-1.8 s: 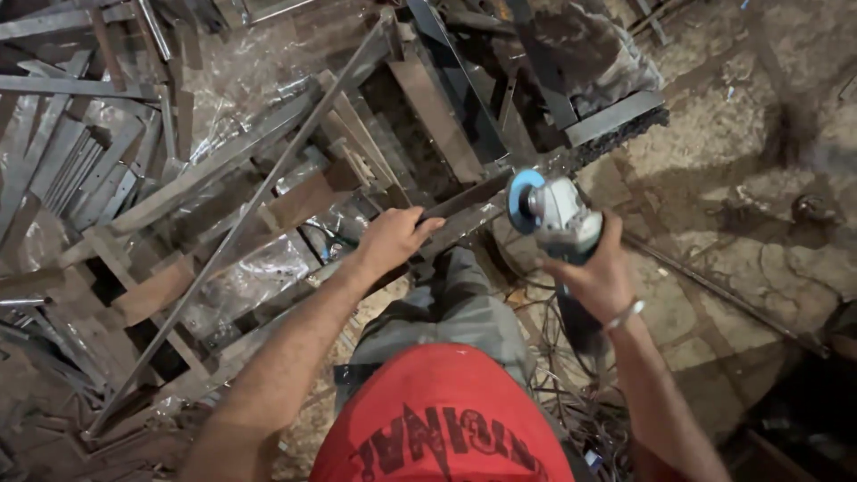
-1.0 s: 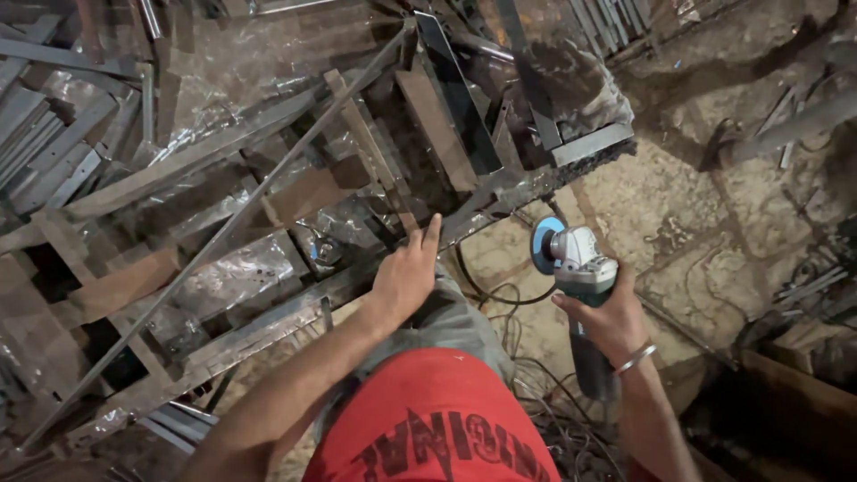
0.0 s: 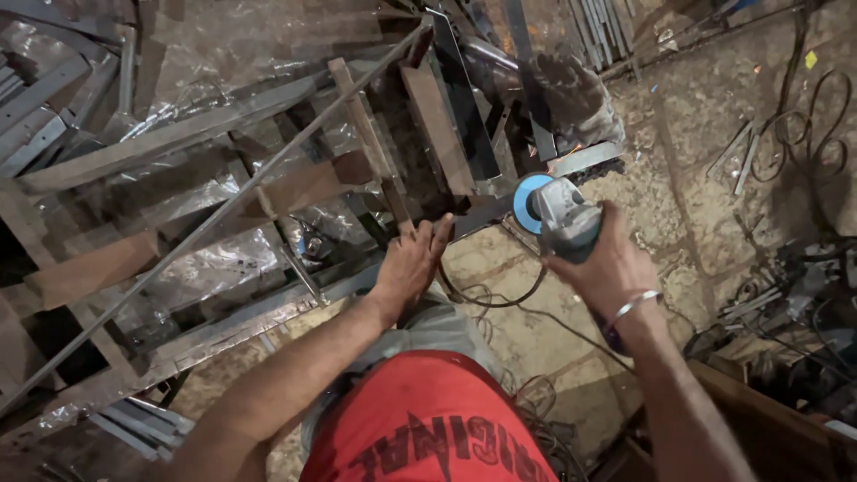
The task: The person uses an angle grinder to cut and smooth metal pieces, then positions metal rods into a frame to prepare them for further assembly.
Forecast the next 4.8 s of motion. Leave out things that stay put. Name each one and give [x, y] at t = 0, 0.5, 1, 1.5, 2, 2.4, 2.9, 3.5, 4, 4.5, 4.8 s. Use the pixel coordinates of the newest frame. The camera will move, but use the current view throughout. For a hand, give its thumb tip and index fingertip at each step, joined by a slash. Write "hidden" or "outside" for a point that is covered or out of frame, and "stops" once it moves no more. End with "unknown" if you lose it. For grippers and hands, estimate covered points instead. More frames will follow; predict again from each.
angle grinder with blue disc: [578, 241] [581, 250] [592, 267] [558, 142] [528, 119] [572, 135] [566, 171] stops
short flat metal bar: [453, 228] [453, 228] [449, 239] [458, 257] [444, 268] [462, 236] [488, 263] [381, 318] [302, 363] [281, 371] [299, 373]
left hand: [426, 255]/[445, 211] [432, 253]/[450, 213] [438, 263]/[447, 216] [458, 268]/[459, 230] [456, 276]/[436, 262] [467, 267]/[446, 275] [478, 297]/[450, 295] [322, 382]/[283, 365] [218, 450]/[199, 421] [190, 475]/[201, 438] outside
right hand: [545, 261]/[612, 202] [546, 272]/[609, 213] [565, 291]/[610, 238] [542, 168]/[584, 114] [516, 141]/[558, 97] [593, 176]/[604, 139] [499, 260]/[515, 241] [432, 288]/[461, 267] [350, 330]/[366, 308] [328, 330]/[334, 294] [364, 312]/[370, 278]

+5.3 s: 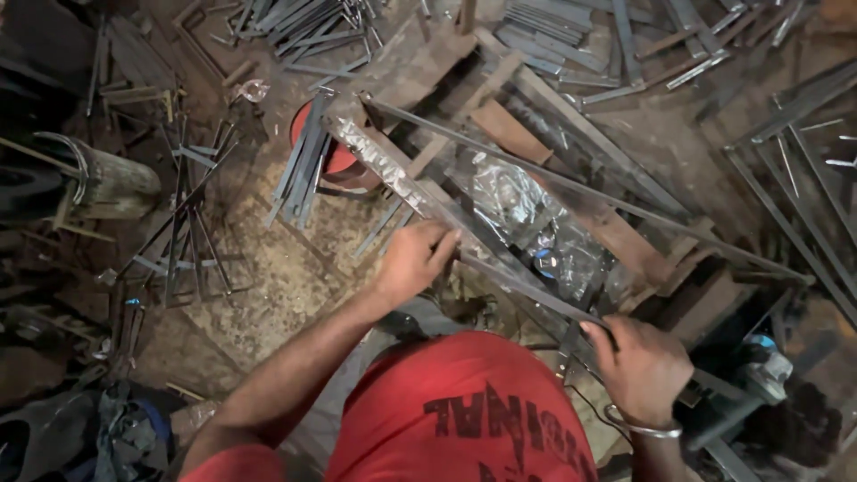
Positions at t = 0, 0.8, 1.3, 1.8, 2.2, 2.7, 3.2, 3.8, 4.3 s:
short flat metal bar: [556, 305] [529, 272] [625, 248] [623, 217] [621, 212] [613, 173] [615, 175] [624, 163] [622, 173]
long thin metal bar: [583, 190] [583, 190] [583, 190] [583, 190] [647, 262] [667, 273] [706, 284] [723, 290] [762, 312]
left hand: [460, 239]/[451, 240] [433, 252]/[433, 235] [549, 149]/[558, 123] [552, 150]/[551, 143] [485, 141]/[483, 140] [476, 206]/[476, 207] [536, 220]/[534, 216] [625, 197]/[650, 171] [635, 209]/[622, 186]
right hand: [586, 323]/[610, 323] [564, 283]/[586, 283] [631, 281]/[650, 287] [626, 248]/[641, 254] [626, 239]/[641, 244] [618, 186]/[632, 193] [615, 191]/[631, 197] [727, 315]/[747, 304] [716, 312]/[733, 299]

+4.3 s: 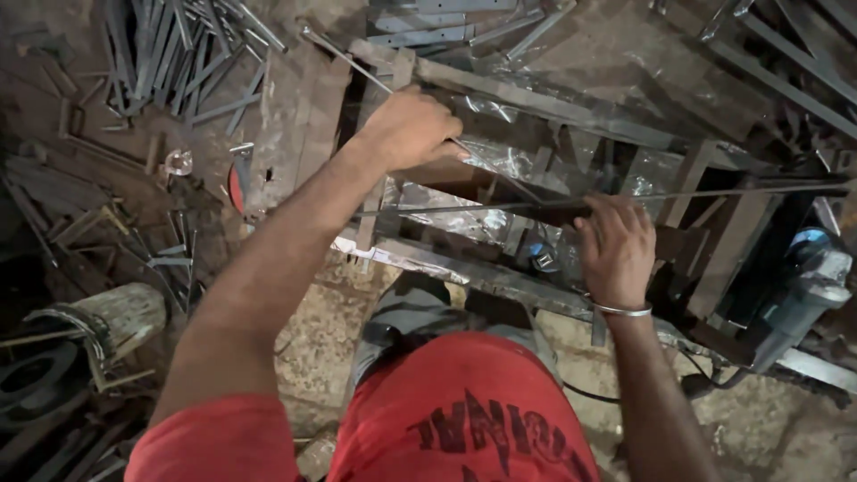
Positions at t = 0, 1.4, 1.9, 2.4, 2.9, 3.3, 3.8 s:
short flat metal bar: [431, 129] [431, 130] [442, 157] [439, 165] [435, 173] [430, 181] [438, 181]
long thin metal bar: [623, 199] [570, 209] [599, 250] stops
small shiny metal piece: hidden hidden hidden [585, 392] [596, 391] [667, 436] [673, 413]
left hand: [462, 158]/[441, 140] [474, 172]/[456, 158] [472, 185]/[458, 164] [413, 172]/[424, 159] [463, 207]/[446, 188] [464, 208]/[439, 191] [462, 208]/[439, 188]
right hand: [581, 222]/[591, 202] [558, 180]/[570, 180] [553, 264]/[552, 262] [527, 316]/[522, 312] [625, 387]/[600, 373] [706, 442]/[675, 420] [718, 440]/[695, 420]

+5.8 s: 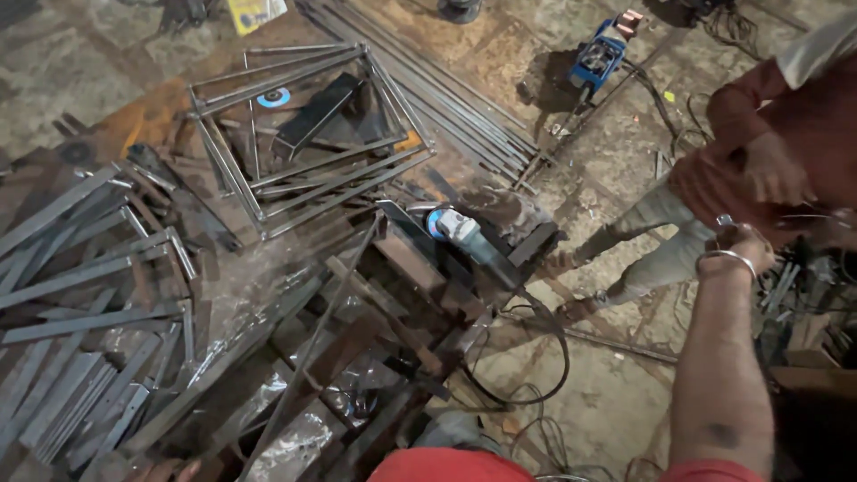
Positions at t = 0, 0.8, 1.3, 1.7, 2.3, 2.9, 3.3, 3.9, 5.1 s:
right hand: [742, 224]/[746, 225] [517, 260]/[512, 258] [253, 442]/[254, 434] [209, 424]/[216, 428] [204, 429]/[213, 432] [208, 421]/[215, 422] [192, 428]/[206, 435] [196, 478]/[186, 432] [201, 478]/[186, 434]

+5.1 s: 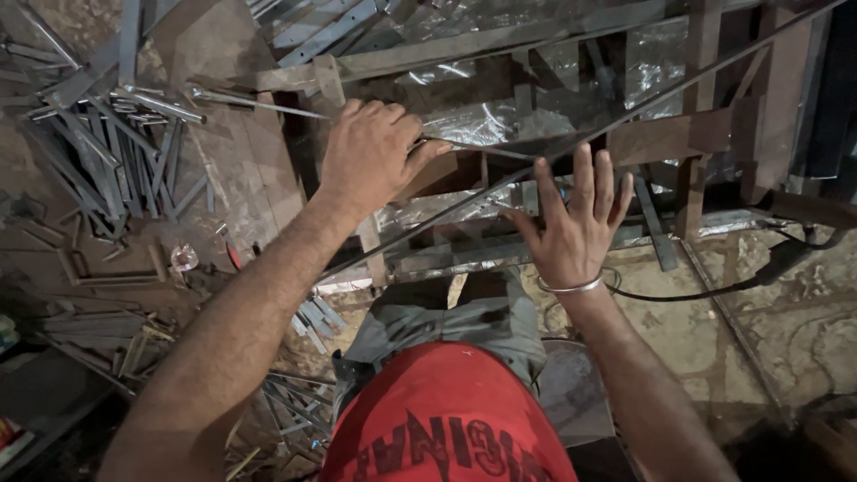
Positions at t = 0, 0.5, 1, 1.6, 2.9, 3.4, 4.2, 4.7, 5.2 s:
short flat metal bar: [375, 127] [378, 129] [377, 130] [373, 128] [355, 125] [344, 132] [352, 129] [343, 126] [344, 123]
left hand: [449, 152]/[411, 133] [446, 150]/[411, 140] [445, 149]/[410, 139] [445, 150]/[407, 138] [419, 150]/[382, 136] [417, 157]/[378, 141] [412, 152]/[371, 135] stops
right hand: [507, 210]/[539, 160] [528, 216]/[563, 183] [546, 159]/[538, 169] [545, 157]/[538, 167] [502, 223]/[523, 156] [503, 227]/[495, 165] [496, 231]/[508, 169] [494, 223]/[503, 166] [499, 223]/[515, 162]

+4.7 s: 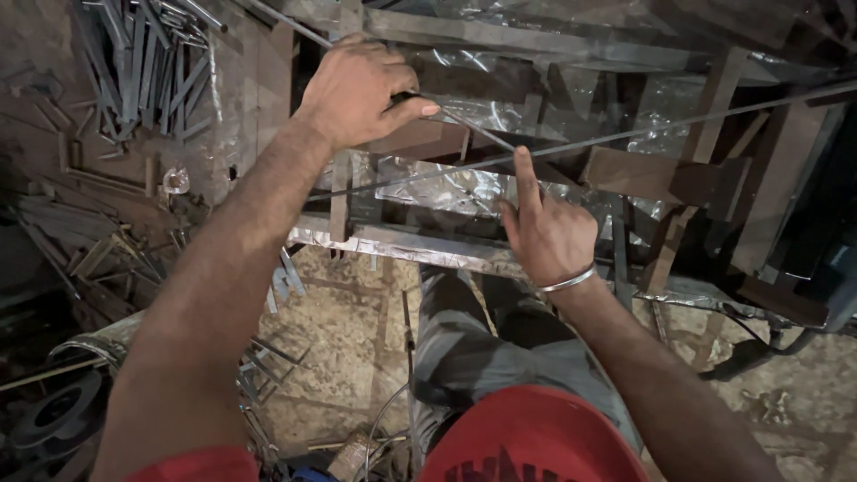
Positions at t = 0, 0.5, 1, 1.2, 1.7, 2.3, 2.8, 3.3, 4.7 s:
left hand: [435, 114]/[401, 93] [437, 111]/[400, 93] [440, 111]/[401, 90] [440, 112]/[401, 91] [439, 112]/[399, 93] [441, 112]/[404, 92] [440, 112]/[398, 95] [441, 115]/[405, 95] [398, 99]/[383, 88]
right hand: [503, 209]/[526, 146] [507, 210]/[539, 146] [507, 212]/[534, 145] [506, 207]/[531, 143] [525, 196]/[550, 164] [534, 153]/[536, 170] [531, 150]/[530, 167] [531, 145]/[532, 173] [749, 346]/[768, 360]

